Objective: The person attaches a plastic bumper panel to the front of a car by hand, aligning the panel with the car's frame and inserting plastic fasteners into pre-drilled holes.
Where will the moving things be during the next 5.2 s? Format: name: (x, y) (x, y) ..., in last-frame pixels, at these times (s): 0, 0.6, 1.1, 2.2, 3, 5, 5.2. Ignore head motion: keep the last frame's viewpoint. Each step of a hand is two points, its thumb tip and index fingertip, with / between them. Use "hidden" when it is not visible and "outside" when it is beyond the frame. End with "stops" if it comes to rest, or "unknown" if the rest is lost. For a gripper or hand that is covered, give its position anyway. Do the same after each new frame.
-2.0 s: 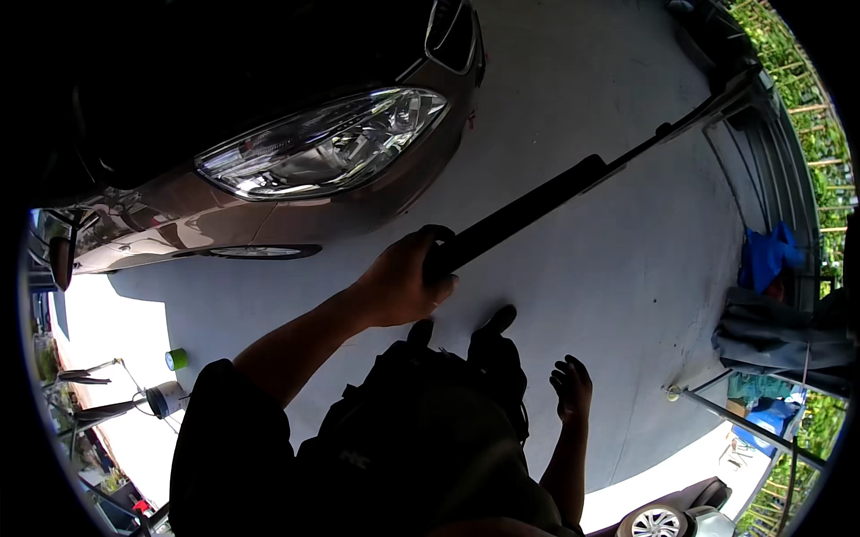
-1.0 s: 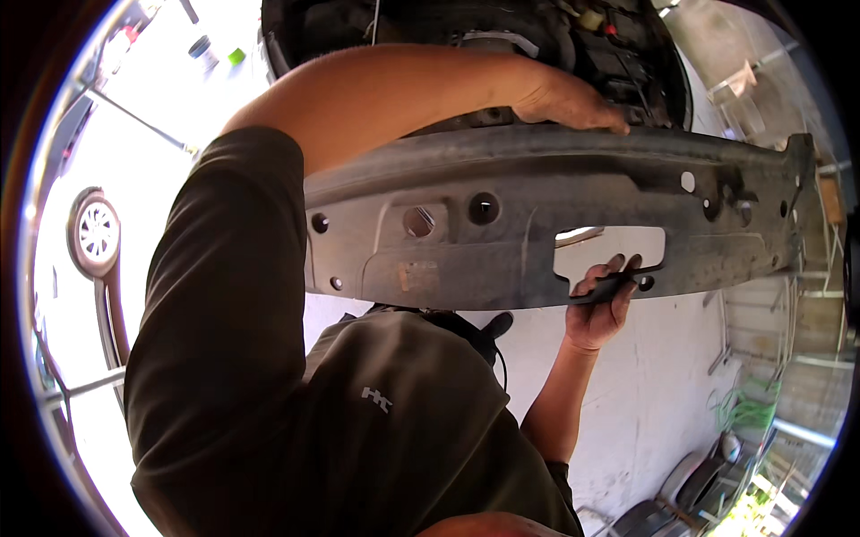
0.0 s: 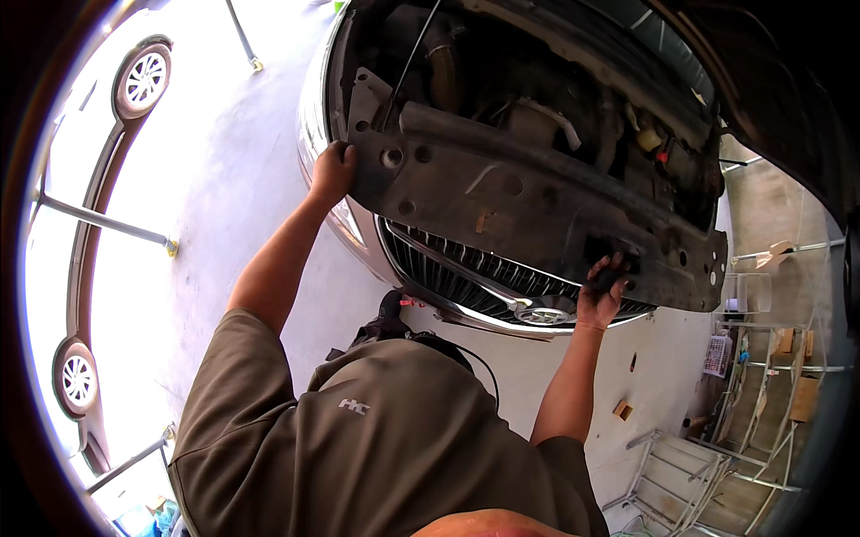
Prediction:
long black plastic cover panel: (571, 215) (552, 207) (557, 216) (568, 217) stops
left hand: (353, 149)/(349, 150) (368, 144)/(358, 150) (364, 139)/(352, 145) (425, 186)/(425, 157) (556, 170)/(552, 150) (565, 167)/(558, 150) (565, 167)/(558, 150)
right hand: (629, 285)/(628, 263) (604, 259)/(597, 249) (590, 262)/(583, 266) (578, 256)/(576, 241) (577, 266)/(581, 251) (562, 260)/(552, 257) (561, 254)/(547, 254)

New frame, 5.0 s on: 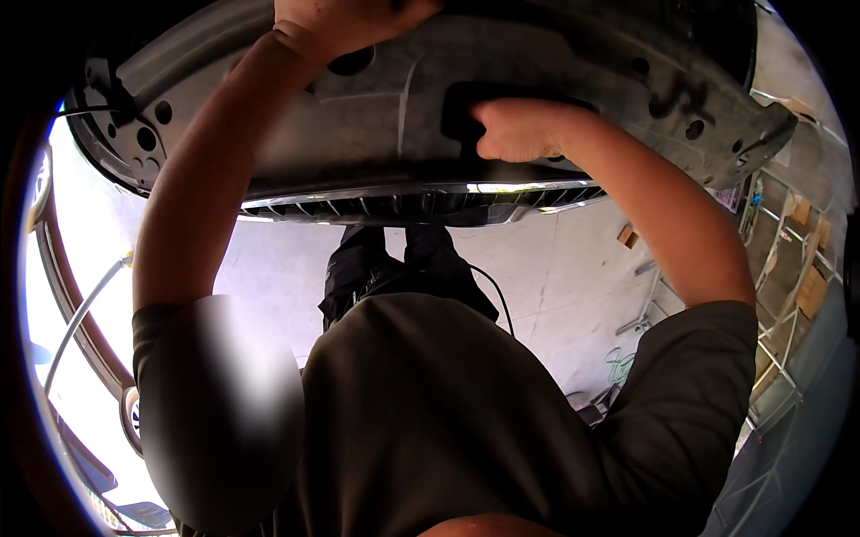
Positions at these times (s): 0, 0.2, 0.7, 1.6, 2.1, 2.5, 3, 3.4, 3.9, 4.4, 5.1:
long black plastic cover panel: (477, 78) (479, 77) (475, 71) (500, 80) (490, 80) (489, 76) (496, 55) (516, 42) (550, 23) (532, 24) (516, 71)
right hand: (489, 152)/(477, 138) (487, 143)/(467, 135) (484, 149)/(468, 139) (544, 147)/(514, 130) (480, 142)/(479, 128) (469, 130)/(472, 142) (522, 151)/(517, 139) (476, 122)/(473, 130) (462, 103)/(464, 136) (465, 96)/(460, 93) (463, 126)/(466, 121)

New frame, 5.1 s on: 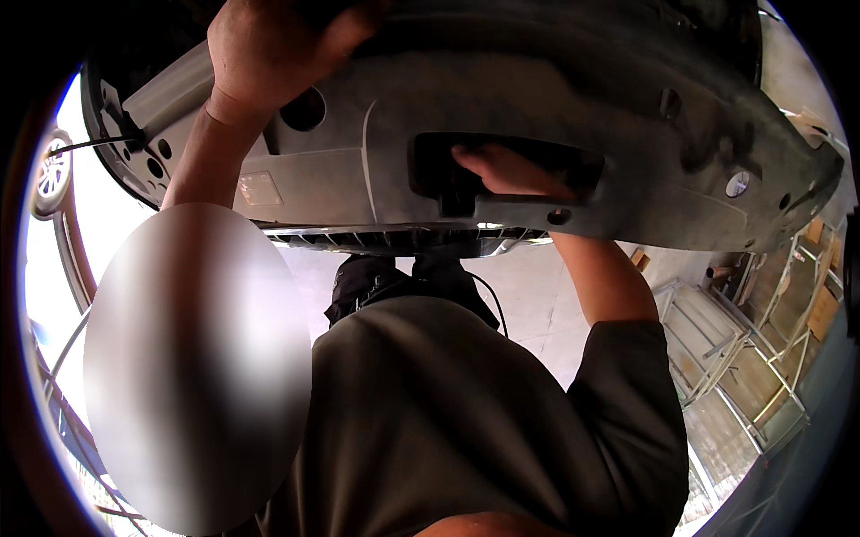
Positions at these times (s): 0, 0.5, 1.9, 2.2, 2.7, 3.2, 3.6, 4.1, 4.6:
long black plastic cover panel: (477, 124) (472, 116) (465, 112) (469, 114) (467, 125) (458, 130) (469, 127) (479, 132) (484, 144)
left hand: (374, 8)/(327, 3) (384, 11)/(335, 8) (413, 24)/(368, 6) (418, 27)/(374, 11) (419, 41)/(380, 13) (428, 53)/(401, 6) (420, 47)/(381, 9) (431, 60)/(394, 11) (424, 81)/(376, 54)
right hand: (452, 162)/(459, 155) (517, 211)/(513, 176) (466, 172)/(461, 172) (473, 172)/(464, 169) (481, 189)/(462, 171) (463, 196)/(467, 170) (468, 172)/(473, 173) (476, 180)/(461, 164) (481, 185)/(475, 165)

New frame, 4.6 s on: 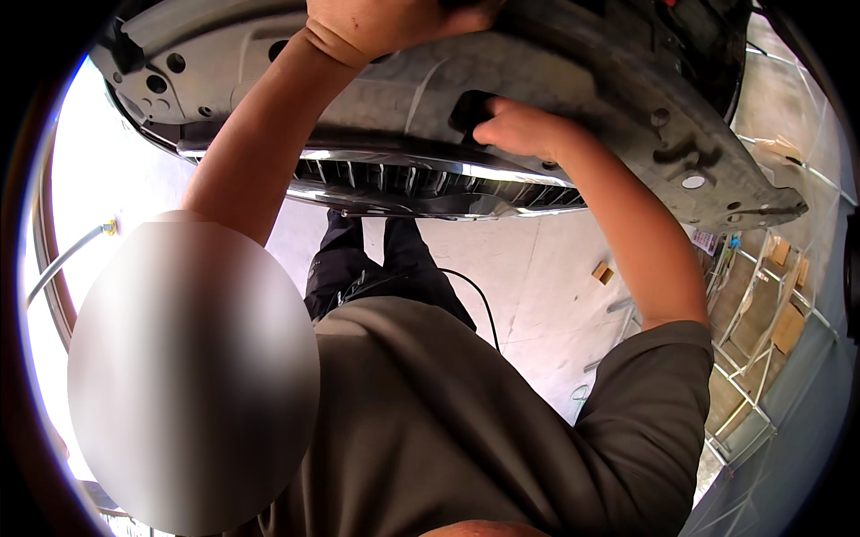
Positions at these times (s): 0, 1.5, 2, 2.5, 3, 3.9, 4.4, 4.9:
long black plastic cover panel: (500, 86) (490, 75) (490, 73) (483, 75) (489, 75) (482, 72) (497, 66) (482, 71)
left hand: outside outside outside outside (422, 1)/outside outside (517, 113)/(528, 78) (537, 134)/(552, 94)
right hand: (480, 141)/(473, 127) (445, 120)/(451, 116) (461, 126)/(474, 126) (461, 129)/(475, 127) (574, 160)/(581, 133) (618, 132)/(642, 127) (618, 125)/(633, 99) (615, 124)/(625, 92)

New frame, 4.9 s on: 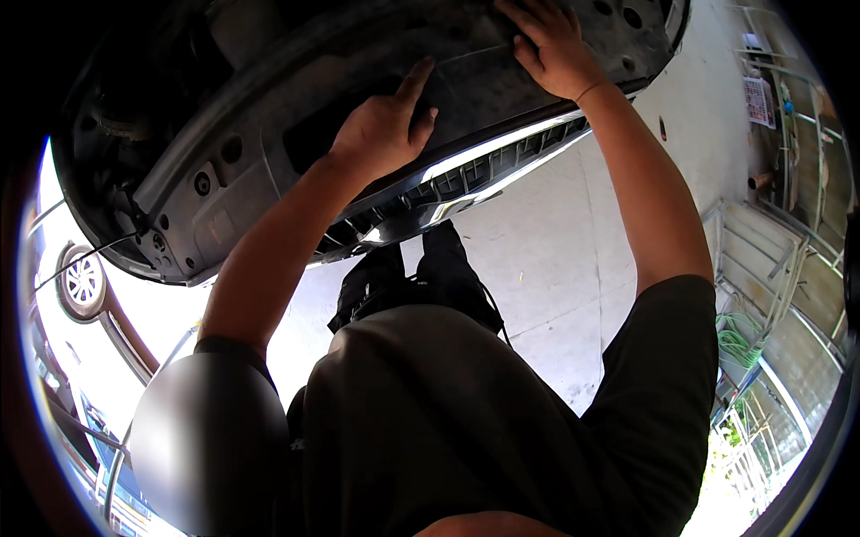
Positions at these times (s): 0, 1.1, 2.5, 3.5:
left hand: (427, 116)/(418, 65) (420, 105)/(418, 57) (427, 132)/(412, 130) (418, 123)/(399, 128)
right hand: (520, 40)/outside (447, 120)/(404, 46) (445, 133)/(392, 83) outside

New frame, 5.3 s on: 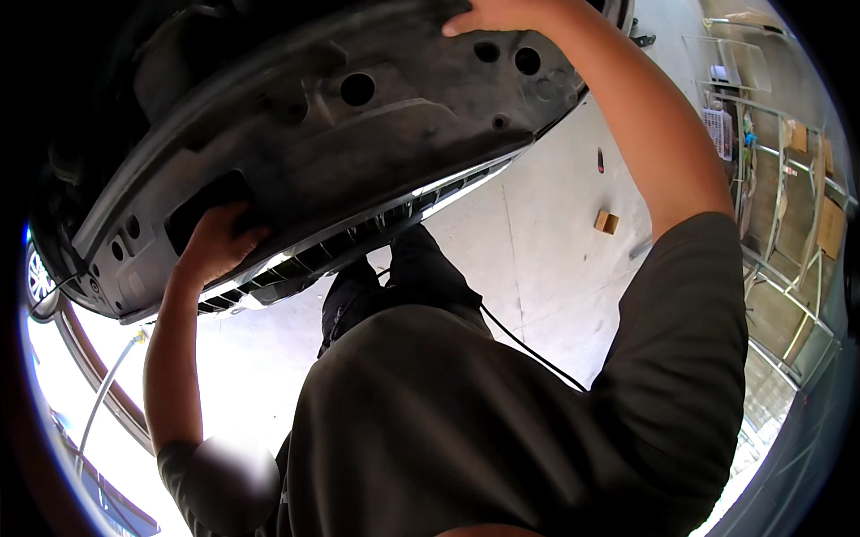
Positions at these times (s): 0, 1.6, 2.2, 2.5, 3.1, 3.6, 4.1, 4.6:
long black plastic cover panel: (231, 169) (196, 184) (192, 199) (196, 192) (178, 217) (175, 215) (182, 201) (197, 194)
left hand: (261, 235)/(252, 213) (251, 251)/(237, 230) (180, 271)/(176, 243) (188, 267)/(187, 250) (111, 273)/(105, 257) (123, 321)/(121, 302) (122, 310)/(121, 295) (195, 276)/(201, 254)
right hand: (464, 25)/outside (471, 96)/(477, 85) (219, 258)/(228, 234) (236, 256)/(242, 237) (235, 249)/(232, 235) (241, 249)/(241, 234) (247, 250)/(251, 230) (229, 250)/(244, 233)

